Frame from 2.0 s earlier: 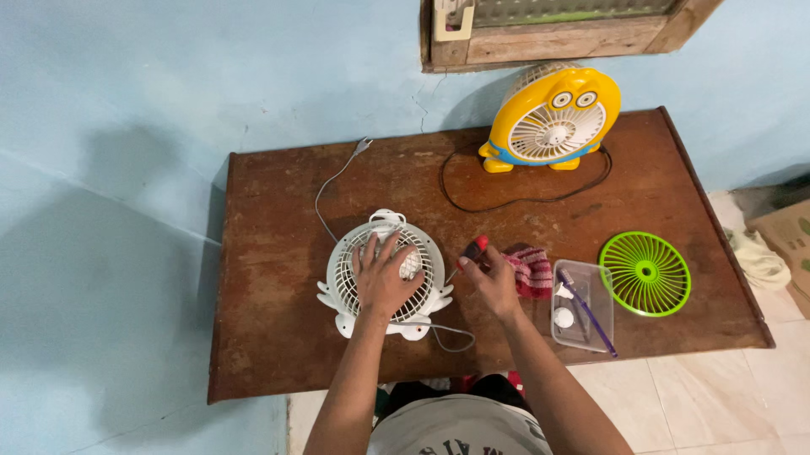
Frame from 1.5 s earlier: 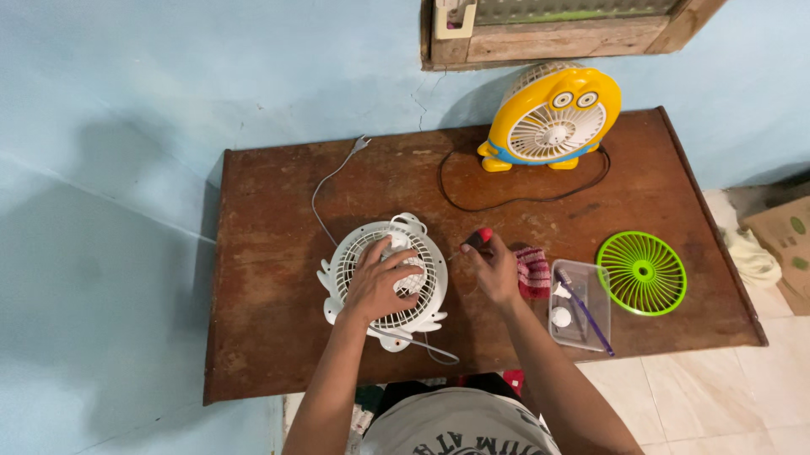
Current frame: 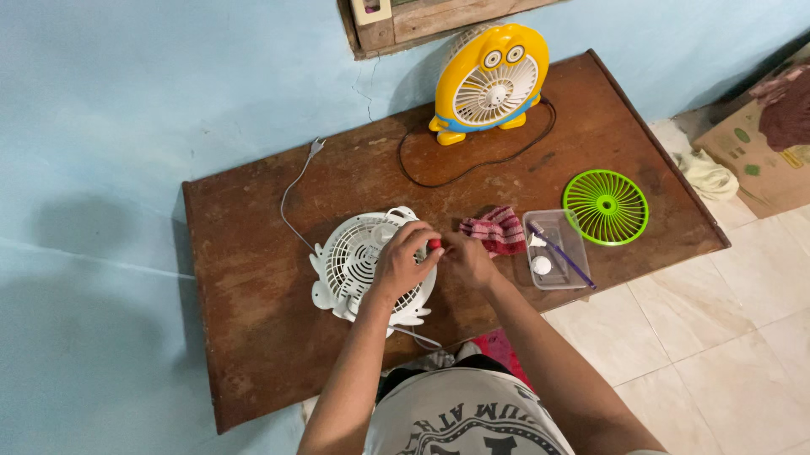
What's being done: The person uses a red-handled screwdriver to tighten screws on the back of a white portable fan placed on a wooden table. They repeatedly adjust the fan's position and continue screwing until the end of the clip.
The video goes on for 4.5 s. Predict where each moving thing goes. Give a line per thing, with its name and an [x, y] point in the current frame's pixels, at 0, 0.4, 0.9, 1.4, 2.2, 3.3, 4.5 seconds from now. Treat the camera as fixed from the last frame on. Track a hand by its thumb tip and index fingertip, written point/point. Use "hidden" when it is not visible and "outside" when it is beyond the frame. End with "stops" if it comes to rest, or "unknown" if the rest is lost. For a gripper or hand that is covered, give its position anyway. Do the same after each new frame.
white portable fan: [373, 268] [373, 268] [373, 268] [373, 268] [373, 268] [373, 268] [409, 262]
red-handled screwdriver: [434, 245] [436, 244] [437, 246] [437, 248] [433, 249] [702, 251] [592, 269]
left hand: [440, 253]/[434, 240] [446, 247]/[434, 236] [446, 246]/[429, 238] [451, 250]/[438, 241] [446, 249]/[433, 245] [572, 256]/[567, 250] [454, 271]/[455, 260]
right hand: [438, 257]/[438, 241] [434, 257]/[435, 239] [436, 259]/[434, 236] [437, 260]/[439, 243] [436, 260]/[433, 241] [621, 280]/[626, 251] [476, 264]/[475, 251]

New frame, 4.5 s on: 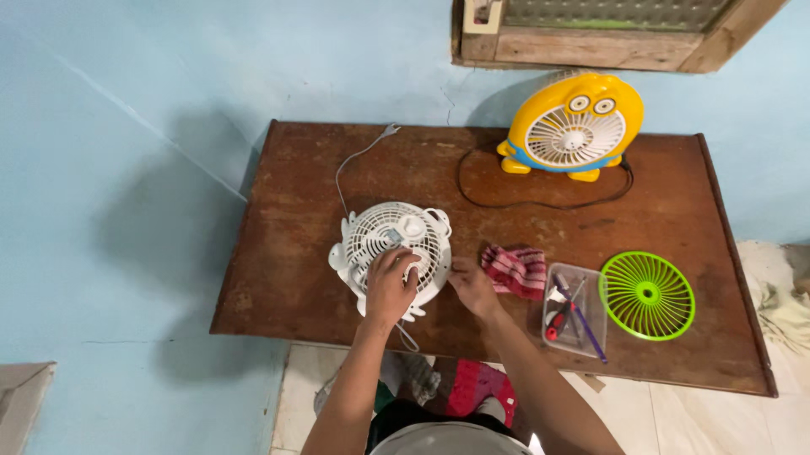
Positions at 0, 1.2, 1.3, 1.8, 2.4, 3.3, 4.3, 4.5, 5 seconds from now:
white portable fan: [394, 258] [407, 238] [409, 234] [418, 238] [415, 238] [415, 238] [414, 246] [421, 251] [419, 251]
left hand: [415, 270]/[417, 259] [364, 245]/[362, 219] [366, 246]/[366, 220] [388, 254]/[378, 230] [406, 235]/[395, 222] [398, 233]/[392, 229] [403, 228]/[392, 201] [394, 240]/[394, 215] [390, 236]/[395, 221]
right hand: [448, 272]/[451, 259] [438, 226]/[451, 212] [437, 226]/[453, 207] [424, 257]/[444, 218] [411, 237]/[417, 217] [413, 235]/[413, 216] [418, 208]/[408, 221] [422, 210]/[410, 223] [428, 212]/[415, 223]

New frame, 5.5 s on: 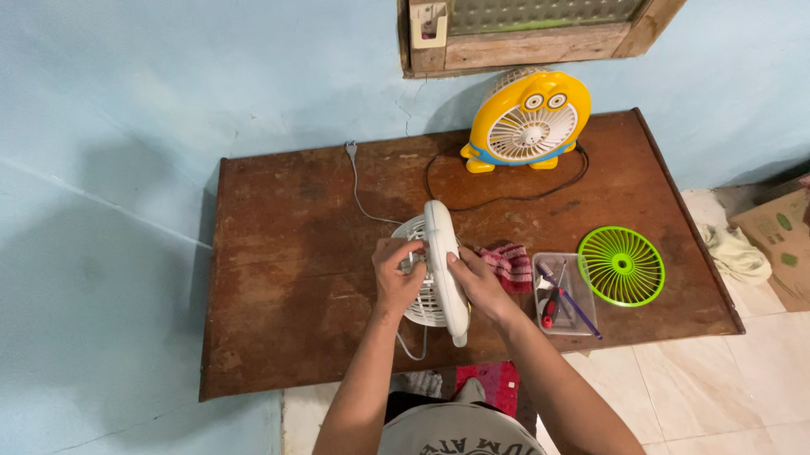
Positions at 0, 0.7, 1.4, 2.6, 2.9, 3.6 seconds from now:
white portable fan: [433, 270] [434, 281] [434, 280] [384, 269] [390, 255] [391, 254]
left hand: [416, 260]/[421, 244] [420, 270]/[427, 256] [416, 274]/[422, 258] [348, 260]/[342, 235] [437, 313]/[424, 274] [443, 288]/[412, 247]
right hand: [451, 255]/[438, 254] [448, 278]/[443, 269] [444, 276]/[437, 267] [429, 268]/[451, 242] [436, 263]/[460, 257] [443, 283]/[442, 275]

